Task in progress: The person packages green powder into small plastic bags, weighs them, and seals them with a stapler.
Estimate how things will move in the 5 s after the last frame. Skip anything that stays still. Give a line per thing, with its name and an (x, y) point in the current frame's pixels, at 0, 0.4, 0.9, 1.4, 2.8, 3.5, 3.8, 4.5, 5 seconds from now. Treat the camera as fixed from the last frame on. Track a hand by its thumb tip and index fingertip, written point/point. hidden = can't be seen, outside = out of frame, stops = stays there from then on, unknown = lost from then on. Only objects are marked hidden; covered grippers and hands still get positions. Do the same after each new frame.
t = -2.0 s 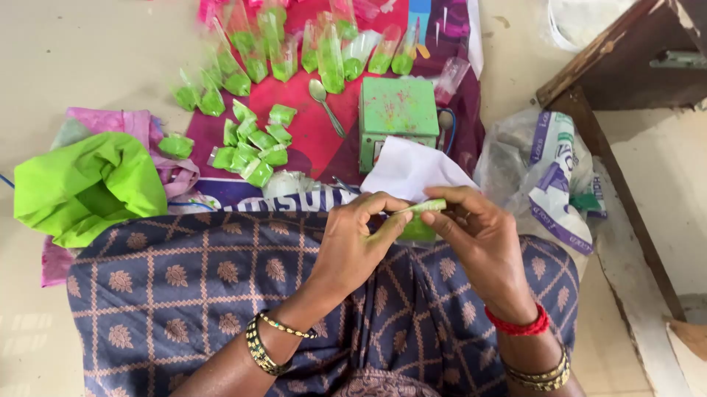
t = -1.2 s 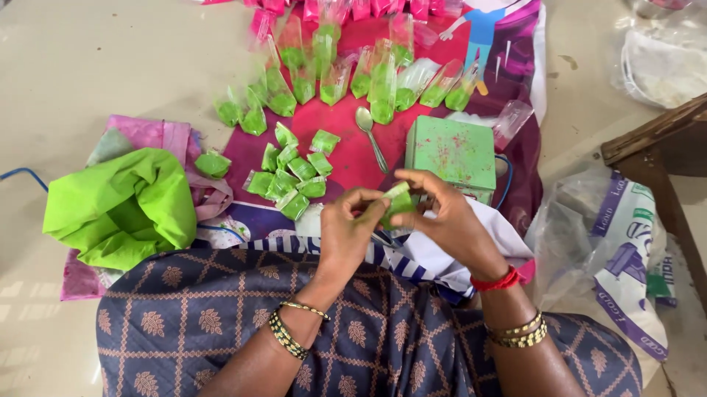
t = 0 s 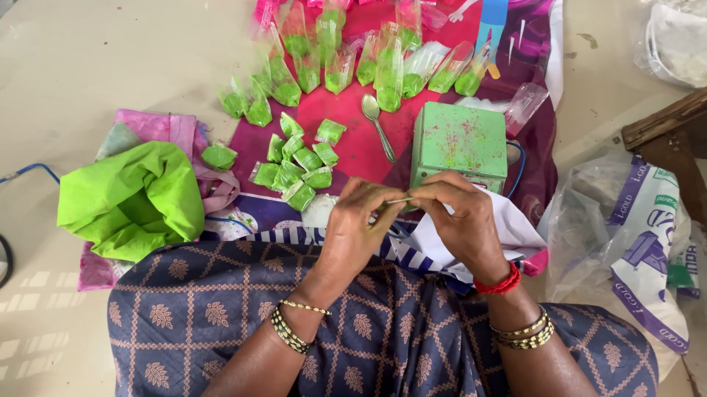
small folded packet of green powder: (402, 204) (403, 201) (352, 173) (337, 171) (359, 182) (366, 183) (369, 184) (369, 186) (356, 190)
blue stapler: (399, 229) (399, 229) (399, 229) (375, 223) (400, 217) (404, 220) (403, 222) (399, 223) (371, 228)
left hand: (401, 206)/(399, 195) (395, 205)/(396, 190) (339, 167)/(340, 161) (323, 164)/(325, 160) (355, 212)/(365, 195) (359, 219)/(370, 197) (360, 220)/(371, 198) (362, 212)/(367, 200) (341, 179)/(339, 180)
right hand: (416, 201)/(412, 191) (412, 198)/(411, 187) (390, 230)/(385, 211) (379, 234)/(389, 211) (409, 190)/(388, 208) (412, 188)/(389, 209) (408, 194)/(392, 213) (405, 198)/(383, 214) (369, 223)/(384, 201)

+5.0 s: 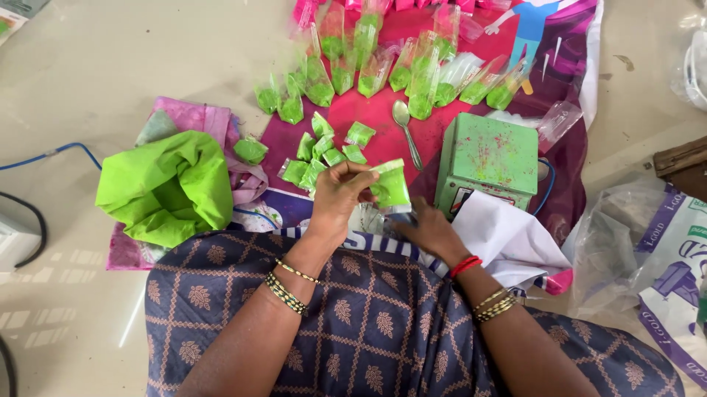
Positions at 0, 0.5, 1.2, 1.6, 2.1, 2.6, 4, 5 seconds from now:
small folded packet of green powder: (390, 185) (400, 190) (408, 185) (406, 189) (405, 200) (412, 197) (415, 189) (415, 191)
left hand: (376, 174)/(374, 175) (389, 180)/(387, 181) (403, 191)/(405, 184) (397, 185)/(399, 179) (416, 205)/(411, 200) (415, 216)/(414, 201) (415, 205)/(414, 188) (413, 202)/(412, 188)
right hand: (396, 220)/(411, 200) (401, 202)/(397, 184) (412, 198)/(426, 155) (411, 195)/(417, 177) (418, 192)/(413, 187) (425, 187)/(422, 184) (431, 186)/(430, 180) (432, 188)/(433, 181)

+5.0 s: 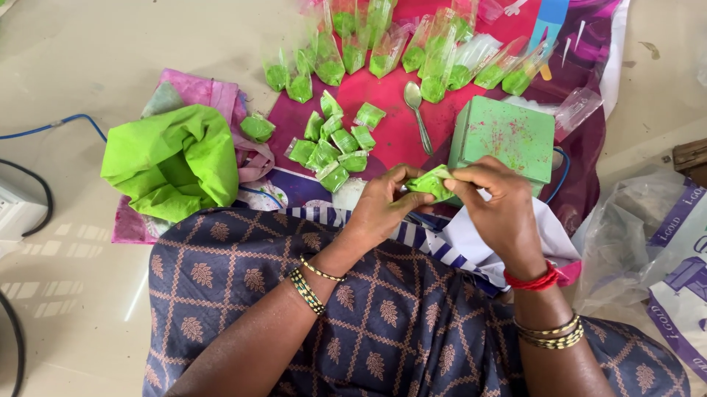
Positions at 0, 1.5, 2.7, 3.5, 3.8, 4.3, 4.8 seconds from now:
small folded packet of green powder: (430, 184) (426, 202) (341, 162) stops
open clear bag of green powder: (298, 84) (298, 84) (298, 84) (298, 84) (312, 94) (439, 142) (458, 198)
left hand: (428, 196)/(427, 181) (419, 214)/(414, 194) (264, 111)/(259, 104) (302, 87)/(297, 77) (303, 74)/(303, 76) (417, 115)/(412, 115) (466, 175)/(457, 173)
right hand: (448, 182)/(450, 174) (437, 198)/(437, 192) (452, 227)/(447, 210) (441, 240)/(435, 223) (441, 238)/(434, 223) (450, 215)/(451, 182) (437, 222)/(441, 191)

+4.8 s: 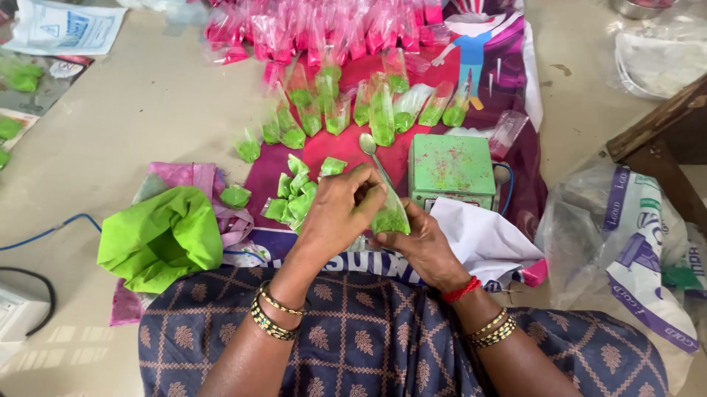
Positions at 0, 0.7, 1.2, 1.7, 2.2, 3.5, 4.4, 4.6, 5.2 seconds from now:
open clear bag of green powder: (388, 211) (408, 185) (397, 206) (400, 201) (393, 203) (397, 200) (438, 206) (440, 207) (445, 213)
left hand: (382, 189)/(377, 190) (377, 196)/(395, 196) (373, 197)/(390, 192) (367, 196)/(376, 192) (369, 199)/(370, 189) (371, 200)/(379, 191) (424, 234)/(411, 216) (426, 236)/(420, 221) (423, 231)/(420, 230)
right hand: (381, 236)/(381, 209) (399, 204)/(390, 187) (408, 203)/(416, 166) (407, 207)/(431, 183) (409, 213)/(423, 183) (397, 214)/(407, 191) (460, 177)/(452, 175) (456, 178)/(449, 178) (456, 178)/(461, 176)

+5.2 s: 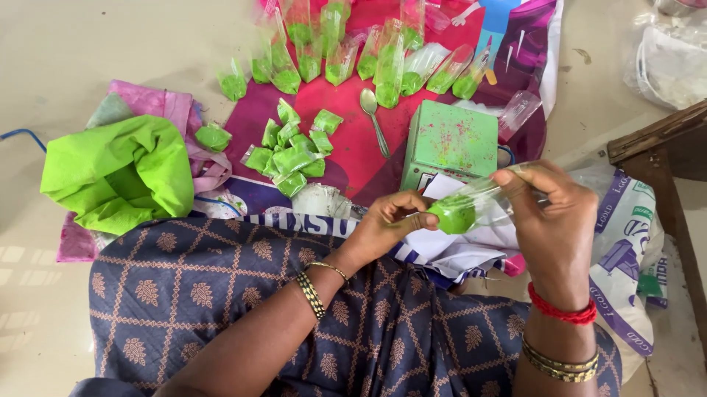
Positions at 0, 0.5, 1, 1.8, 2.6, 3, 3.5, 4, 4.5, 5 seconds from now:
open clear bag of green powder: (464, 208) (449, 205) (450, 205) (431, 199) (461, 205) (458, 202) (456, 202) (439, 191) (448, 189) (434, 185)
left hand: (433, 222)/(430, 221) (413, 202)/(408, 208) (415, 204)/(426, 201) (415, 202)/(429, 185) (415, 199)/(429, 198) (418, 205)/(423, 198) (421, 203)/(418, 207) (404, 187)/(404, 192) (411, 195)/(411, 191) (407, 191)/(412, 185)
right hand: (498, 176)/(502, 175) (480, 217)/(477, 208) (498, 173)/(488, 188) (457, 209)/(458, 200) (486, 182)/(492, 182) (494, 170)/(496, 176) (497, 172)/(505, 175) (468, 209)/(465, 185) (478, 183)/(475, 193) (479, 171)/(466, 183)

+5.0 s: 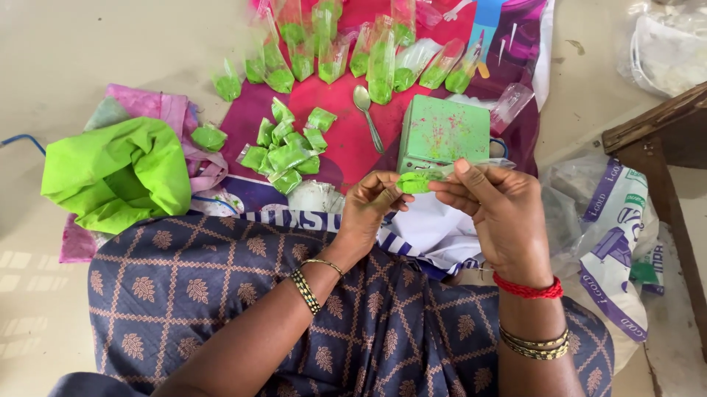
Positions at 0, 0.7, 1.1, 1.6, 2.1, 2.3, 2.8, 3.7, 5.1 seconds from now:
open clear bag of green powder: (424, 180) (430, 182) (422, 184) (421, 182) (368, 176) (369, 175) (363, 175) (362, 182) (380, 184)
left hand: (399, 186)/(403, 180) (396, 187)/(397, 186) (391, 185)/(395, 188) (389, 182)/(391, 186) (318, 142)/(319, 145) (310, 139)/(311, 142) (313, 140)/(315, 143) (322, 143)/(324, 145) (356, 156)/(392, 159)
right hand: (466, 164)/(454, 176) (461, 173)/(474, 168) (442, 192)/(453, 167) (452, 169)/(454, 165) (380, 161)/(369, 158) (379, 157)/(378, 158) (378, 158)/(379, 160) (371, 169)/(373, 169) (392, 190)/(389, 168)

